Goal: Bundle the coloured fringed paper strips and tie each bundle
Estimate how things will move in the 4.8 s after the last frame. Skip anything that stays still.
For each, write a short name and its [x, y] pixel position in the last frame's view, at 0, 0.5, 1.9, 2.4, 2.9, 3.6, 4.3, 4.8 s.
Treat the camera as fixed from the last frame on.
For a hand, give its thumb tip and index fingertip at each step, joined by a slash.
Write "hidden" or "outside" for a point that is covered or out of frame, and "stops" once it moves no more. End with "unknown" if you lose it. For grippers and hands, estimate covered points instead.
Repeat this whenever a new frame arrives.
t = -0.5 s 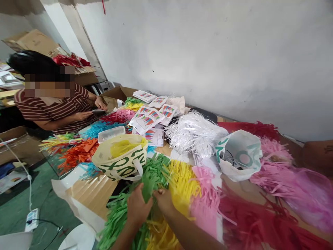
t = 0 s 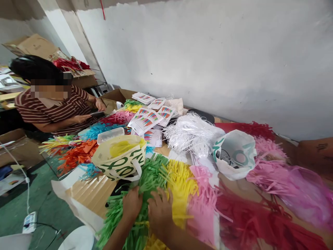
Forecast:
green fringed paper sheet: [146, 191] [133, 166] outside outside outside outside outside outside
left hand: [138, 191]/[140, 187] [151, 160]/[151, 156] outside outside/[234, 240] outside outside outside outside

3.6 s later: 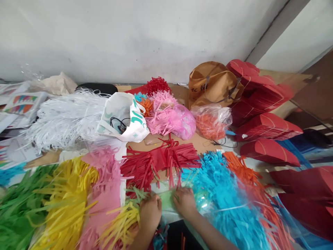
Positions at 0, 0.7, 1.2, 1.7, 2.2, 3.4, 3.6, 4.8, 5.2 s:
green fringed paper sheet: [166, 200] [169, 198] [166, 195] [165, 196] [165, 196] [165, 196] stops
left hand: [158, 199]/[159, 201] [164, 201]/[166, 202] [158, 203]/[163, 202] [159, 198]/[158, 203] [157, 197]/[156, 204] [158, 201]/[163, 199] [156, 200]/[159, 201] [160, 196]/[163, 197] [156, 194]/[156, 197]
right hand: [175, 196]/[175, 198] [176, 204]/[172, 198] [174, 201]/[171, 199] [171, 194]/[174, 196] [171, 192]/[175, 193] [170, 194]/[170, 196] [171, 194]/[173, 195] [169, 192]/[169, 193] [173, 190]/[174, 191]

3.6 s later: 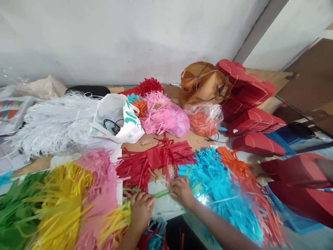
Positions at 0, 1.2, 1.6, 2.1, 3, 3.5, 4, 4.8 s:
green fringed paper sheet: [162, 194] [162, 192] [162, 192] [164, 190] outside outside outside outside
left hand: [153, 199]/[157, 200] [157, 195]/[160, 195] [154, 193]/[154, 196] [160, 196]/[163, 193] outside outside [136, 246]/[137, 237] [150, 245]/[151, 238]
right hand: [169, 192]/[170, 193] [167, 191]/[166, 192] [171, 188]/[171, 189] [168, 190]/[168, 192] outside/[157, 249] outside unknown

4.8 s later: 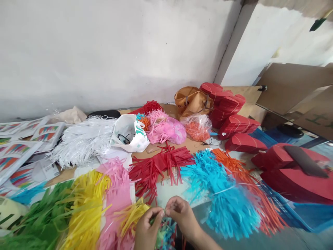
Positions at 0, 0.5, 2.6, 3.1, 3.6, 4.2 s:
green fringed paper sheet: [160, 235] [158, 232] hidden hidden hidden [160, 243]
thin white twist tie: [224, 190] [224, 190] [228, 183] [231, 175] [200, 175] [161, 223]
left hand: [163, 210]/[163, 212] [165, 218]/[166, 219] unknown
right hand: [164, 212]/[167, 208] [171, 218]/[170, 216] [236, 178]/[234, 185] [220, 183]/[219, 189] [202, 179]/[199, 181] [164, 224]/[165, 235]

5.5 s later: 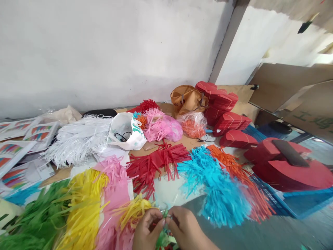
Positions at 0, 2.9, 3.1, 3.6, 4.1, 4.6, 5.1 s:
orange fringed paper sheet: hidden [231, 164] [233, 164] [233, 165] [234, 147] [154, 193] [153, 186]
right hand: [168, 219]/[169, 225] [224, 150]/[225, 150] [233, 147]/[234, 149] [235, 165]/[235, 166] [226, 127]/[225, 130] [163, 184]/[158, 187] unknown

